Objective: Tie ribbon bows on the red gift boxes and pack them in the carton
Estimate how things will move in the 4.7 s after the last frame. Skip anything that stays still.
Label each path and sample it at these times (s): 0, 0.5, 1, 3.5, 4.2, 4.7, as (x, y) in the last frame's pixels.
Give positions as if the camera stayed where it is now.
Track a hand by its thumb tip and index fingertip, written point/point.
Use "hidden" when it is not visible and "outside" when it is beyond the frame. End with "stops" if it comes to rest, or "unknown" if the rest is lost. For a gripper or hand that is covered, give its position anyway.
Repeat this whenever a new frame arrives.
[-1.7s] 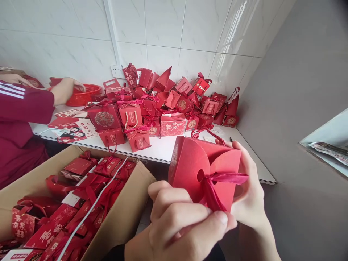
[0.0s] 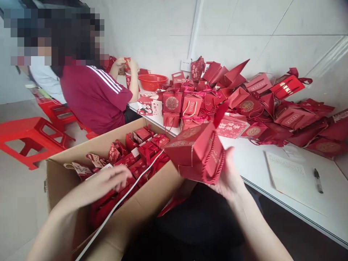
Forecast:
red gift box with red cord handles and ribbon bow: (196, 151) (166, 160) (151, 154) hidden hidden hidden
black and clear pen: (318, 180) hidden hidden (323, 174) (331, 153) (307, 147)
left hand: (132, 177)/(130, 183) (160, 119)/(146, 135) (141, 147)/(146, 130) (255, 184)/(253, 187) (274, 180)/(278, 179) (275, 184)/(277, 181)
right hand: (228, 148)/(200, 146) (183, 148)/(161, 158) unknown

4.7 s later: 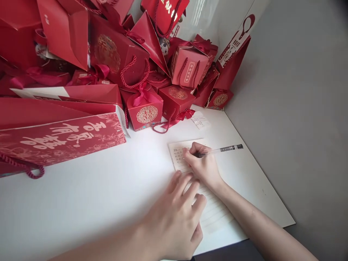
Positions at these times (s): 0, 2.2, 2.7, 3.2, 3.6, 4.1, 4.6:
black and clear pen: (220, 150) (204, 152) stops
right hand: (184, 149)/(195, 160) outside unknown

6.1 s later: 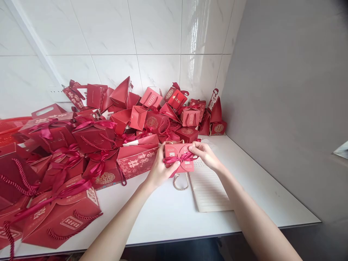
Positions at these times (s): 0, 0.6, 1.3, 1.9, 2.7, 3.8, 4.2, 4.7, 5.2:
red gift box with gold rope handles and ribbon: (179, 158) (180, 162) (181, 161) (181, 161) (179, 157) (179, 158) (178, 161) (173, 170) (161, 187)
left hand: (178, 161)/(168, 141) (178, 166)/(172, 146) (177, 167)/(171, 148) (176, 167)/(171, 148) (167, 155)/(164, 164) (124, 141)/(125, 146) (117, 142)/(121, 146) (98, 142)/(112, 146) (140, 114)/(150, 112)
right hand: (188, 147)/(194, 153) (192, 153)/(197, 156) (195, 146)/(199, 150) (217, 133)/(220, 138) (231, 131)/(231, 138) (234, 127)/(233, 133) (234, 127)/(233, 133) (233, 126)/(232, 135) (178, 95)/(181, 109)

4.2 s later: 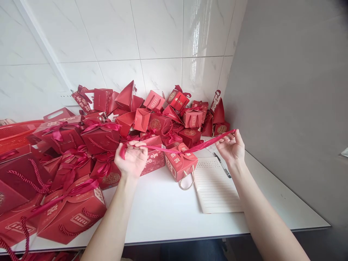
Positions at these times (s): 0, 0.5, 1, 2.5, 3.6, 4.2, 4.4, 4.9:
red gift box with gold rope handles and ribbon: (181, 162) (176, 170) (164, 186) (150, 226) (159, 227) (163, 224) (160, 232) (155, 244)
left hand: (122, 143)/(126, 147) (105, 144)/(118, 147) (144, 116)/(154, 114) (149, 201)/(152, 201) (155, 193)/(156, 193) (114, 173)/(113, 178) (62, 157)/(72, 165) (70, 146)/(96, 149)
right hand: (236, 127)/(235, 133) (235, 127)/(234, 136) (180, 99)/(183, 111) (159, 200)/(158, 204) (165, 204)/(165, 207) (165, 208)/(170, 211) (162, 204)/(172, 208) (176, 162)/(177, 164)

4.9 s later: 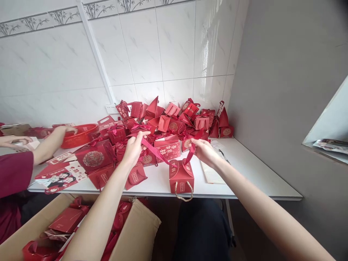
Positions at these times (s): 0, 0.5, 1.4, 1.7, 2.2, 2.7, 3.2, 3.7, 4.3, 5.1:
left hand: (144, 130)/(150, 134) (151, 139)/(152, 137) (162, 155)/(163, 152) (154, 146)/(154, 142) (167, 136)/(166, 127) (177, 124)/(177, 129) (179, 121)/(178, 124) (177, 112)/(175, 122) (178, 112)/(171, 125) (180, 117)/(174, 129)
right hand: (191, 139)/(191, 143) (207, 124)/(200, 138) (240, 97)/(227, 118) (232, 95)/(220, 116) (185, 131)/(187, 126) (177, 122)/(183, 122) (175, 120)/(179, 122) (173, 121)/(179, 116) (180, 127)/(179, 137) (182, 129)/(178, 125)

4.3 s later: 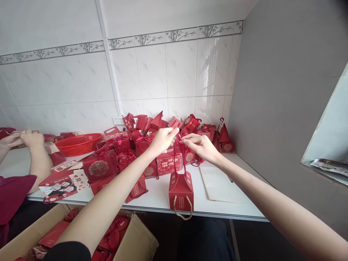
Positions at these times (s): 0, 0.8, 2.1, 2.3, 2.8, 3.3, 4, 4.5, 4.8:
left hand: (182, 128)/(175, 139) (184, 132)/(178, 143) (157, 159)/(155, 166) (151, 163)/(148, 168) (148, 169)/(144, 172) (152, 166)/(150, 173) (185, 130)/(182, 138) (176, 173)/(170, 178) (176, 184)/(170, 192)
right hand: (183, 141)/(182, 150) (185, 143)/(182, 139) (222, 162)/(228, 163) (230, 169)/(237, 170) (240, 184)/(246, 187) (241, 174)/(244, 176) (185, 131)/(186, 127) (204, 175)/(208, 175) (197, 181)/(197, 180)

